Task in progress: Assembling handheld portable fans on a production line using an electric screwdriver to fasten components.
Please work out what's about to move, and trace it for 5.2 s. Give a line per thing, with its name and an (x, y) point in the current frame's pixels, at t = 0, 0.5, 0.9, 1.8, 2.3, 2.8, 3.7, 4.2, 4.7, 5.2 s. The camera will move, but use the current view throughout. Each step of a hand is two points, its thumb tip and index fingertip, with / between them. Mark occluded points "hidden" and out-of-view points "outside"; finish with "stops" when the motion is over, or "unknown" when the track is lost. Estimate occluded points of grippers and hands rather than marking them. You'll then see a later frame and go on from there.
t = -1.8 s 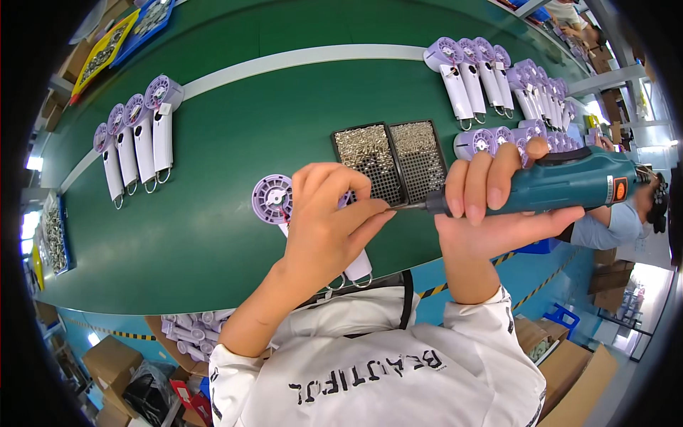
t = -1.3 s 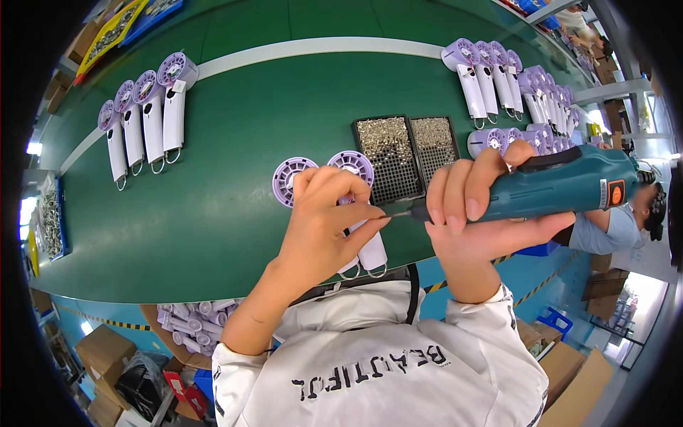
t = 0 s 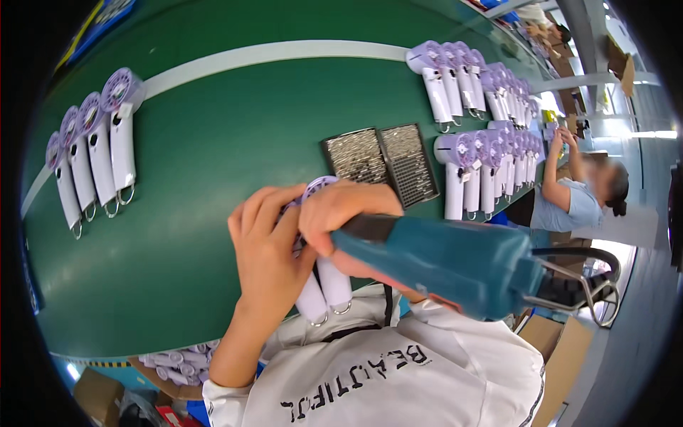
teal electric screwdriver: (438, 256) (404, 212) (504, 162) (518, 225) (504, 244) (493, 294) (432, 211) (430, 228) (482, 235) (473, 223)
lavender handheld fan: (302, 272) (288, 265) (282, 236) (316, 251) (316, 251) (316, 251) (322, 243) (321, 246) (320, 252) (320, 252)
left hand: (315, 234)/(307, 207) (296, 226)/(287, 201) (286, 199)/(263, 154) (344, 259)/(342, 253) (330, 269)/(328, 265) (326, 259)/(325, 252) (309, 224)/(310, 208) (310, 222)/(311, 209) (313, 229)/(315, 217) (314, 247)/(316, 232)
right hand: (333, 239)/(328, 235) (376, 242)/(315, 185) (514, 187)/(473, 124) (556, 248)/(516, 194) (551, 266)/(495, 211) (530, 319)/(450, 276) (440, 284)/(324, 186) (440, 281)/(342, 205) (528, 281)/(481, 177) (520, 268)/(393, 192)

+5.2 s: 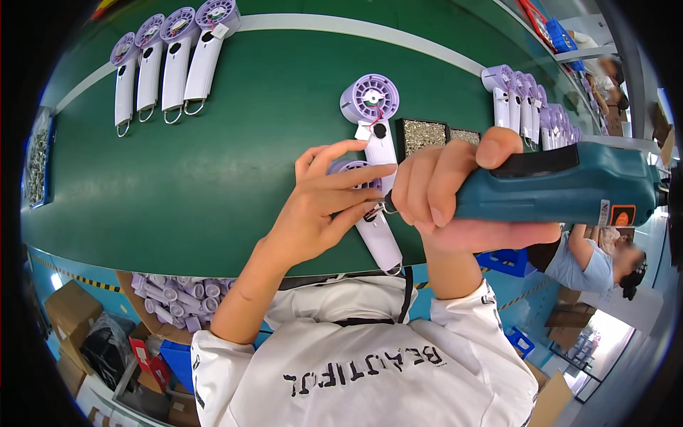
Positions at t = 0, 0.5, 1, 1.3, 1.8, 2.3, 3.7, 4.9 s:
teal electric screwdriver: (539, 190) (502, 191) (522, 219) (522, 211) (526, 202) (528, 195) (465, 169) (560, 231)
lavender handheld fan: (370, 216) (373, 214) (370, 212) (370, 212) (370, 212) (370, 212) (362, 222) (366, 202)
left hand: (368, 208)/(375, 195) (373, 216)/(362, 151) (362, 197)/(361, 182) (360, 199)/(363, 188) (360, 202)/(366, 191) (362, 205)/(368, 195) (359, 217)/(356, 163) (413, 240)/(417, 225)
right hand: (562, 250)/(493, 143) (512, 270)/(462, 124) (561, 286)/(542, 164) (559, 273)/(530, 153) (568, 266)/(543, 149) (567, 254)/(524, 134) (446, 206)/(385, 134) (592, 251)/(584, 201)

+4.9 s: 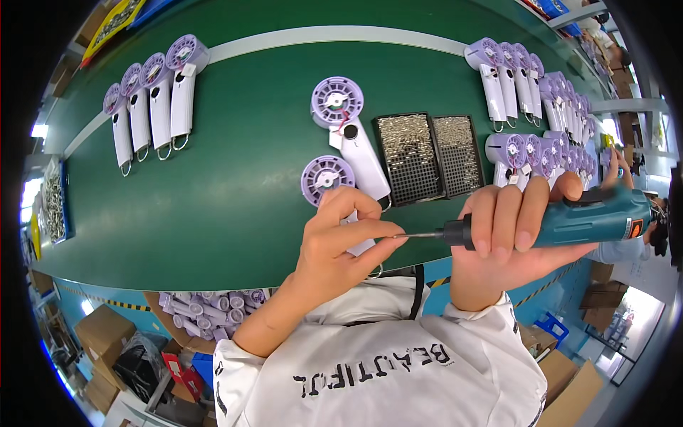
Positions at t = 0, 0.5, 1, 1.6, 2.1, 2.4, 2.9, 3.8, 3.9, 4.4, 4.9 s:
teal electric screwdriver: (555, 221) (545, 228) (520, 254) (436, 233) (400, 201) (407, 208) (375, 255) (526, 218) (520, 212) (499, 215) (473, 211)
lavender handheld fan: (351, 137) (351, 137) (351, 137) (351, 137) (351, 137) (351, 137) (351, 137) (351, 137) (335, 108) (253, 54) (255, 72)
lavender handheld fan: (341, 208) (341, 208) (341, 208) (341, 215) (334, 213) (344, 217) (337, 186) (280, 135) (288, 116) (214, 65) (220, 76)
left hand: (394, 243)/(394, 228) (364, 248)/(365, 237) (356, 251)/(355, 243) (330, 214)/(323, 200) (322, 210)/(315, 188) (344, 212)/(338, 190) (368, 250)/(330, 211) (345, 154)/(308, 146) (339, 144)/(300, 134) (264, 78)/(229, 73) (289, 155)/(235, 129)
right hand: (601, 241)/(580, 180) (598, 251)/(560, 167) (585, 280)/(486, 227) (438, 278)/(367, 194) (368, 217)/(329, 191) (435, 241)/(356, 187) (311, 229)/(302, 216) (543, 240)/(508, 187) (540, 234)/(501, 184) (523, 234)/(479, 184) (506, 209)/(452, 180)

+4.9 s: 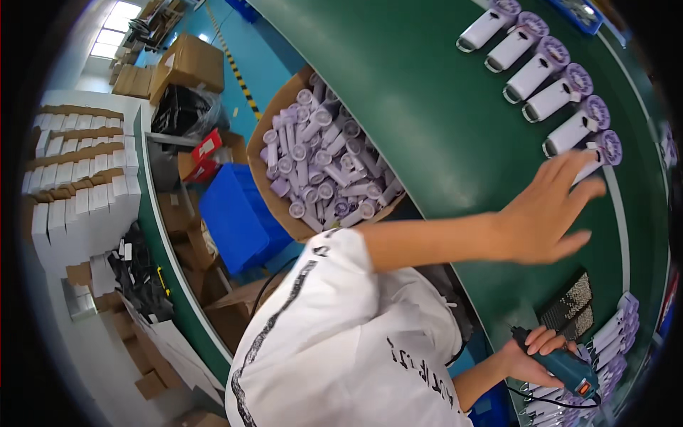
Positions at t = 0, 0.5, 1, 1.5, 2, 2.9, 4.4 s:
teal electric screwdriver: (557, 363) (527, 324) (528, 326) (525, 315) (556, 331) (557, 353) (573, 408)
lavender handheld fan: hidden hidden hidden (269, 161) (533, 213) (556, 248) (554, 252)
lavender handheld fan: hidden hidden hidden (284, 149) (549, 249) (567, 276) (564, 272)
left hand: (572, 232)/(583, 184) (299, 192)/(289, 188) (317, 171)/(301, 174) (295, 160)/(279, 156) (522, 263)/(518, 234) (511, 295)/(543, 284) (522, 336)/(532, 331)
right hand: (566, 381)/(571, 338) (549, 337)/(538, 299) (547, 344)/(542, 299) (528, 338)/(515, 285) (552, 346)/(547, 326) (560, 370)/(550, 334) outside/(592, 396)

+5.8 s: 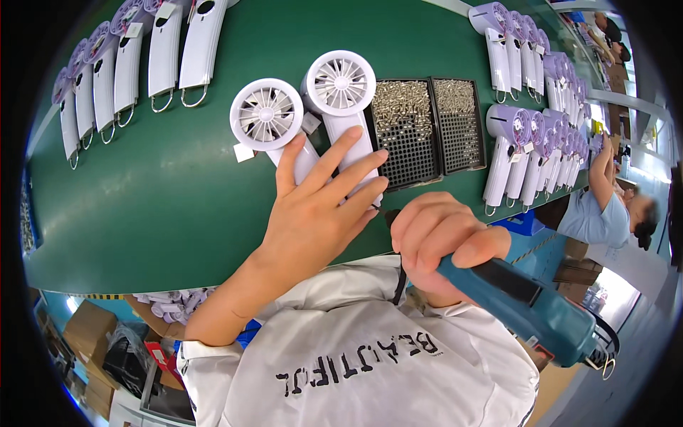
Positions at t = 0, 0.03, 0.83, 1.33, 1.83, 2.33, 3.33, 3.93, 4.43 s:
teal electric screwdriver: (507, 299) (509, 300) (540, 144) (559, 207) (480, 314) (463, 322) (422, 197) (492, 196) (375, 165)
lavender handheld fan: (286, 147) (286, 147) (286, 147) (293, 154) (293, 153) (296, 150) (270, 164) (251, 151) (274, 158)
lavender handheld fan: (347, 123) (346, 123) (345, 124) (345, 124) (345, 124) (345, 124) (330, 139) (294, 131) (332, 164)
left hand: (364, 213)/(375, 188) (363, 213)/(376, 187) (360, 211)/(370, 184) (338, 227)/(351, 180) (339, 225)/(358, 178) (343, 227)/(364, 177) (333, 209)/(300, 165) (279, 186)/(277, 153) (257, 173)/(298, 161)
right hand: (459, 290)/(455, 262) (461, 290)/(455, 261) (558, 211)/(522, 94) (567, 275)/(566, 154) (449, 310)/(461, 297) (400, 309)/(415, 290) (416, 221)/(383, 205) (483, 212)/(451, 192) (339, 212)/(351, 187)

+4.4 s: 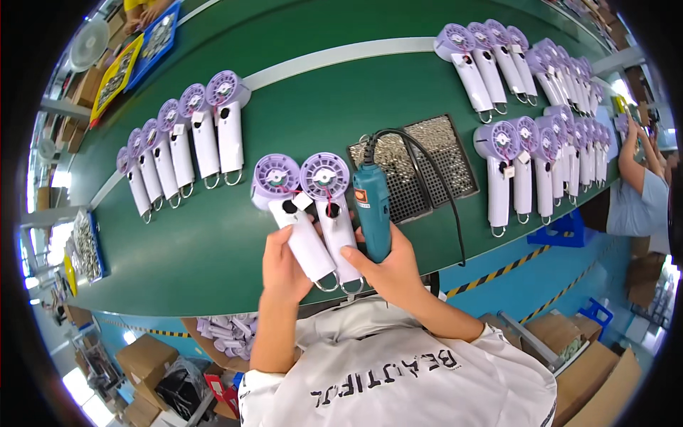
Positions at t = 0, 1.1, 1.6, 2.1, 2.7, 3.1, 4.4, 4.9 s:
teal electric screwdriver: (372, 211) (451, 178) (536, 140) (492, 123) (470, 178) (447, 201) (363, 168) (315, 207)
lavender handheld fan: (292, 217) (265, 205) (266, 216) (272, 225) (264, 214) stops
lavender handheld fan: (334, 216) (304, 208) (304, 217) (308, 222) (298, 230) stops
left hand: (280, 228)/(311, 217) (325, 237)/(286, 189) (331, 250)/(284, 206) (337, 259)/(289, 212) (346, 230)/(338, 208) (340, 238)/(327, 232) (326, 194)/(318, 196) (333, 198)/(326, 200)
right hand: (344, 252)/(358, 232) (428, 201)/(444, 198) (573, 204)/(507, 96) (541, 178)/(464, 82) (566, 214)/(465, 100) (552, 236)/(406, 132) (320, 200)/(301, 155) (328, 238)/(291, 170)

